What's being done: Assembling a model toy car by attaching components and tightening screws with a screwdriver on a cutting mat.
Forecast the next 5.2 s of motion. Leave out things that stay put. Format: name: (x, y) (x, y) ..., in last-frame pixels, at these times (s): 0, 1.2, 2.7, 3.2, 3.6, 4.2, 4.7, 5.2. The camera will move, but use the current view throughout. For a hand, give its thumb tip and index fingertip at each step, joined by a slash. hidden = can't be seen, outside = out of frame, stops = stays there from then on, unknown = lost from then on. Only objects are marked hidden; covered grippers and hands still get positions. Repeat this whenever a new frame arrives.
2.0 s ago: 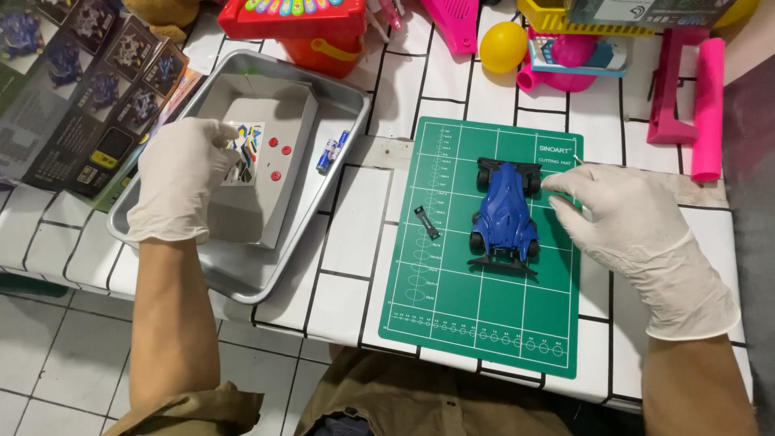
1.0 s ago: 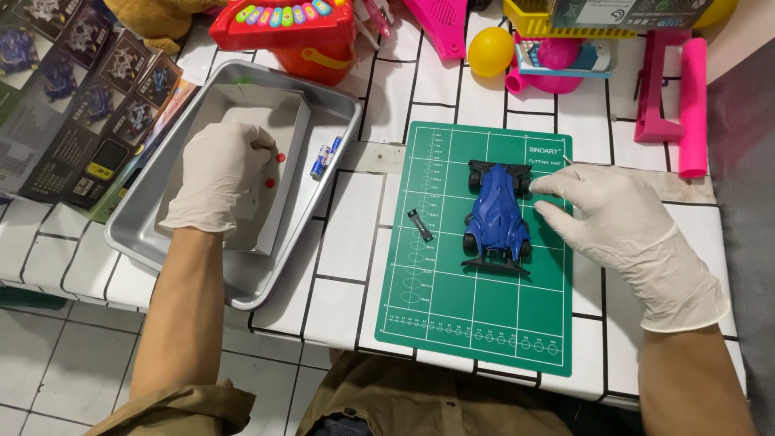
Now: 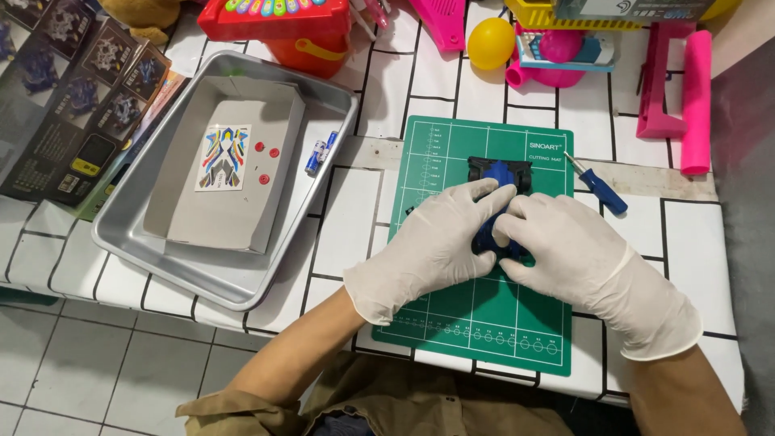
blue car body shell: (495, 208) (499, 219) (491, 223) (487, 235) (488, 234) (491, 233) (491, 233) (494, 220)
left hand: (491, 256)/(512, 190) (474, 211)/(501, 175) (487, 197)/(515, 175) (508, 211)/(533, 177) (506, 210)/(530, 176) (503, 209)/(529, 173) (505, 208)/(530, 172) (479, 184)/(496, 147)
right hand: (507, 260)/(507, 246) (513, 210)/(512, 175) (501, 280)/(490, 267) (515, 254)/(516, 259) (507, 248)/(508, 266) (488, 273)/(488, 257) (500, 261)/(501, 272) (547, 222)/(539, 220)

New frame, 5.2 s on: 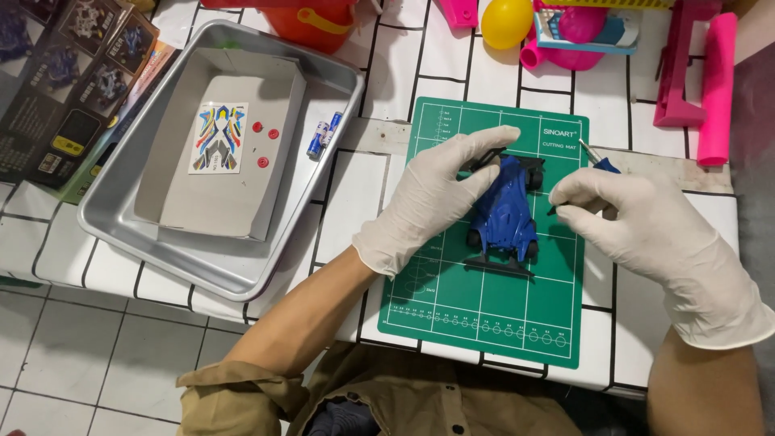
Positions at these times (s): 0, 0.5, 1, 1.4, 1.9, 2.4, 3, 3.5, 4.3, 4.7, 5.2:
blue car body shell: (505, 210) (505, 210) (505, 211) (504, 213) (511, 202) (553, 156) (560, 152) (563, 152) (550, 158) stops
long black plastic clip: (484, 159) (469, 151) (473, 166) (470, 168) (466, 170) hidden hidden hidden hidden hidden hidden
left hand: (494, 172)/(515, 133) (481, 161)/(489, 123) (485, 181)/(492, 154) (489, 190)/(499, 155) (475, 179)/(498, 142) (490, 184)/(506, 173) (510, 192)/(523, 181) (512, 202)/(524, 196) (493, 202)/(499, 184) stops
right hand: (562, 213)/(554, 210) (556, 211)/(551, 207) (505, 274)/(502, 160) (504, 277)/(492, 151) (508, 260)/(502, 139) (545, 212)/(575, 99) (552, 208)/(590, 88) (553, 207)/(591, 88) (540, 207)/(566, 100) stops

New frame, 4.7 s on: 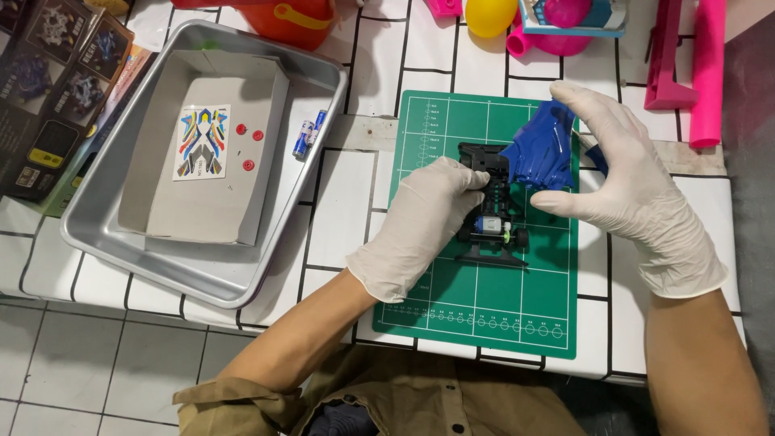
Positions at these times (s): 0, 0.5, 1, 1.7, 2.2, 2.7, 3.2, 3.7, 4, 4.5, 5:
blue car body shell: (540, 148) (541, 149) (539, 150) (502, 197) (491, 203) stops
left hand: (481, 191)/(490, 182) (484, 190)/(491, 181) (499, 192)/(481, 188) (499, 203)/(484, 123) (486, 217)/(485, 138) (485, 218)/(487, 143) (483, 210)/(484, 142) (483, 270)/(489, 136) (482, 267)/(491, 137) (477, 279)/(489, 139) (475, 272)/(487, 140)
right hand: (532, 200)/(554, 90) (531, 202)/(551, 92) (536, 202)/(550, 93) (505, 252)/(492, 145) (490, 266)/(479, 142) (503, 267)/(495, 131) (505, 260)/(494, 135) (504, 268)/(490, 143) (507, 264)/(493, 139) stops

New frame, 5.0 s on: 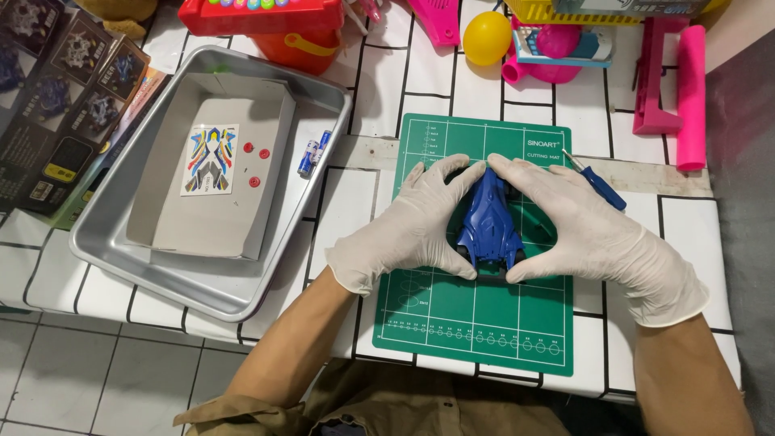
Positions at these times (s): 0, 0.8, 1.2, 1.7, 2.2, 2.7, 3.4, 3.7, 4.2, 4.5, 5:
left hand: (473, 289)/(484, 162) (492, 256)/(497, 158) (500, 231)/(493, 151) stops
right hand: (503, 284)/(488, 158) (546, 232)/(532, 190) (543, 246)/(542, 230) (548, 232)/(534, 232) (497, 271)/(495, 267) (474, 263)/(489, 264) (488, 262)/(491, 264) (483, 262)/(488, 264) (481, 254)/(487, 264) (503, 250)/(489, 262) (493, 264)/(487, 262)

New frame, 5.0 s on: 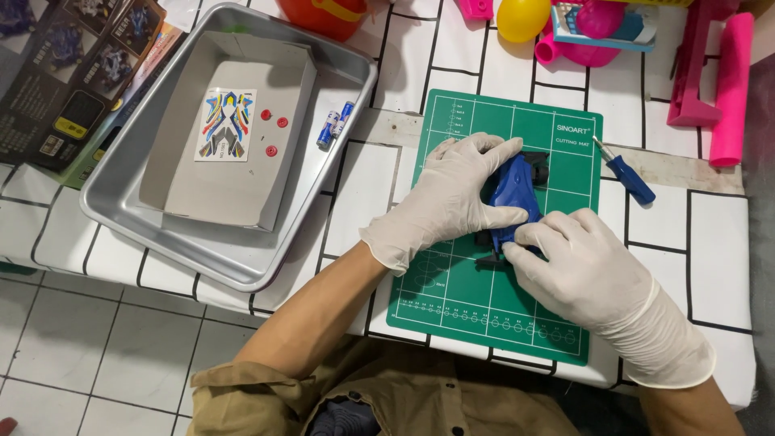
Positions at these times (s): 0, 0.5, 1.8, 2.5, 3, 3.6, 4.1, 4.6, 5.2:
left hand: (524, 219)/(521, 142) (524, 221)/(520, 142) (524, 220)/(523, 143) (524, 221)/(524, 144) (507, 182)/(513, 137) (508, 186)/(515, 140) (506, 184)/(514, 140) (491, 172)/(511, 130) (470, 166)/(501, 116)
right hand: (516, 250)/(511, 247) (514, 245)/(516, 247) (517, 246)/(533, 260) (517, 254)/(531, 258) (607, 167)/(602, 149) (627, 153)/(620, 147) (627, 154)/(620, 147) (627, 156)/(622, 145) (629, 150)/(638, 133)

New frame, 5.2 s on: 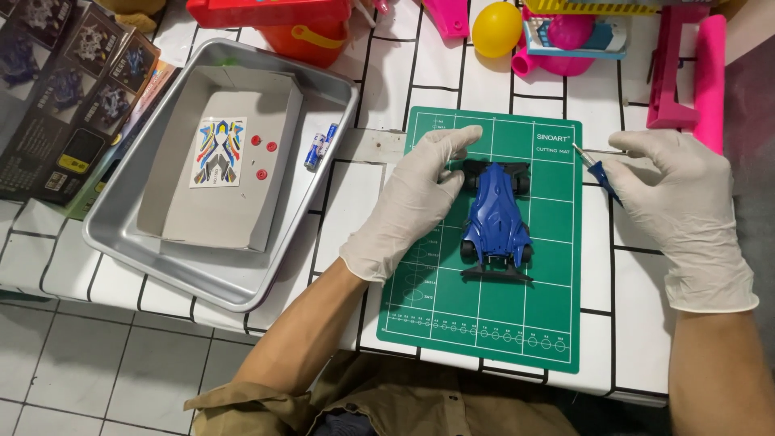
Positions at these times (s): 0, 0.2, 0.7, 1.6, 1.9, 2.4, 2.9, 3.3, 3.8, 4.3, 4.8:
small red roller: (262, 174) (262, 174) hidden hidden (453, 271) (462, 275) stops
small red roller: (256, 140) (256, 140) (256, 140) (256, 140) (256, 140) (256, 140) (256, 140) (256, 140) (256, 140) (258, 139) (448, 205)
left hand: (453, 179)/(478, 130) (436, 154)/(452, 104) (249, 183)/(272, 178) (436, 261)/(456, 252) (452, 285)/(463, 265) (460, 289)/(473, 270) (460, 285)/(476, 265) (436, 274)/(457, 256) (235, 160)/(254, 129) (250, 138)/(258, 137) (445, 210)/(452, 171)
right hand: (609, 156)/(615, 139) (598, 169)/(611, 145) (593, 174)/(598, 163) (597, 174)/(598, 162) (597, 174)/(598, 164) (595, 171)/(598, 164) (593, 171)/(595, 156) (594, 175)/(596, 158) (595, 176)/(596, 160) (596, 177)/(598, 161) (552, 191)/(564, 169)

